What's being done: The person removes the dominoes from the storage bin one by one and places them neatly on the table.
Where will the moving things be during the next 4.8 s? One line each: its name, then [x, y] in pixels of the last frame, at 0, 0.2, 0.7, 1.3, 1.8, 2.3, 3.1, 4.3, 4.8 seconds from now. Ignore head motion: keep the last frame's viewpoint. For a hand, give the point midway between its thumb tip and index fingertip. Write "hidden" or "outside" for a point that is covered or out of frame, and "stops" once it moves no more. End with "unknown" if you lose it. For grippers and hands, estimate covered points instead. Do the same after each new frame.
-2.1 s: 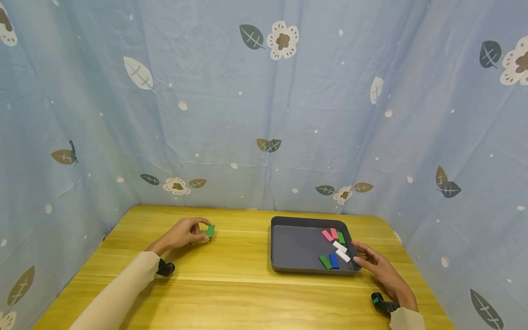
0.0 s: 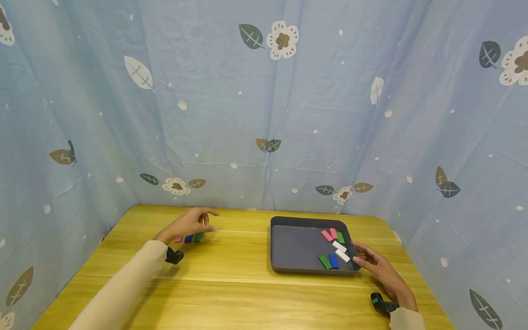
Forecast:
left hand: [215, 223] [227, 220] [254, 219] [283, 223] [303, 224] [318, 228] [331, 238] [328, 243] [326, 238]

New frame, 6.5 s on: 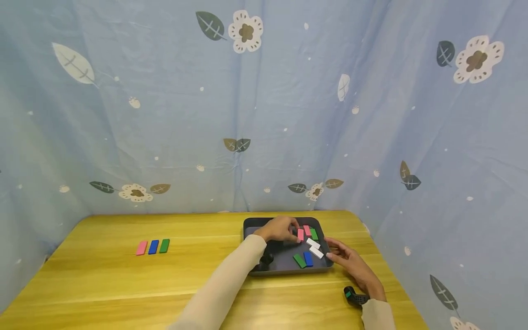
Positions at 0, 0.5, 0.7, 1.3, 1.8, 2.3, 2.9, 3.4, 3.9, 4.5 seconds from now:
pink domino: [300, 235] [297, 230] [296, 229] [282, 227] [267, 228] [248, 227] [231, 230] [214, 234] [198, 241] [181, 244]
left hand: [296, 236] [294, 232] [292, 231] [278, 230] [263, 229] [245, 228] [228, 232] [210, 236] [194, 242] [177, 245]

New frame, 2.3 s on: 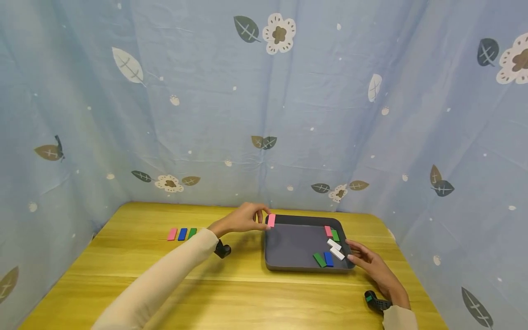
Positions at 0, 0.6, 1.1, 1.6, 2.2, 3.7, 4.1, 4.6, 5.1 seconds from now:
pink domino: [271, 221] [255, 223] [239, 225] [223, 231] [208, 232] [203, 233] stops
left hand: [268, 223] [251, 225] [234, 228] [220, 232] [204, 233] [208, 219] [225, 214] [252, 212] [278, 213]

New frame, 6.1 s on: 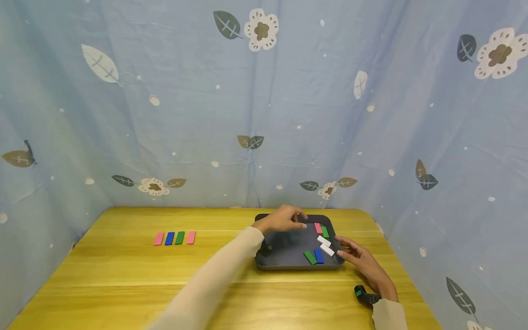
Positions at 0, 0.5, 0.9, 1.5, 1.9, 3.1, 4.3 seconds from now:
green domino: [310, 258] [310, 258] [310, 258] [310, 258] [310, 258] [313, 248] [313, 246]
left hand: [305, 224] [313, 232] [315, 240] [317, 244] [317, 245] [307, 243] [310, 248]

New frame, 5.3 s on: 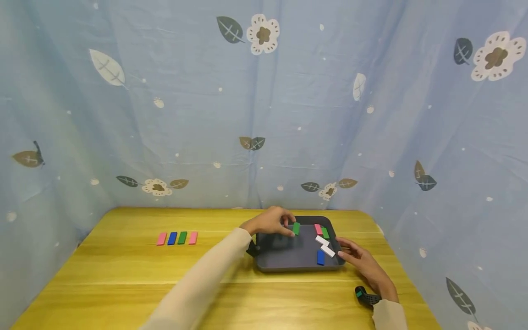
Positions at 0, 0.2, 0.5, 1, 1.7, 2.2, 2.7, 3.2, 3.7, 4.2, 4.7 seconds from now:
green domino: [296, 228] [292, 227] [281, 225] [265, 224] [239, 225] [224, 230] [211, 234] [205, 237] stops
left hand: [293, 230] [289, 229] [278, 227] [262, 227] [235, 227] [221, 232] [207, 235] [201, 238] [200, 237] [217, 229] [250, 223]

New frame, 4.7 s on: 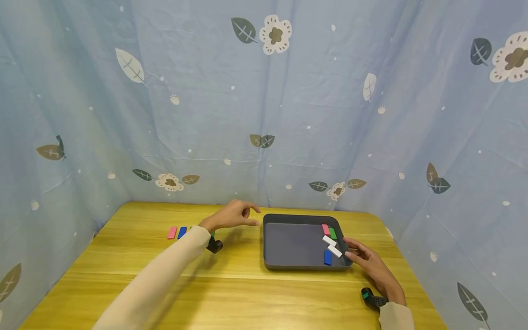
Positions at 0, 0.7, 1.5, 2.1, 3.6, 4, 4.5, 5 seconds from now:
white domino: [329, 241] [329, 241] [329, 241] [329, 241] [326, 245] [324, 241] [316, 236] [301, 227]
left hand: [258, 220] [295, 221] [316, 229] [325, 244] [323, 246] [320, 242] [313, 238] [298, 229]

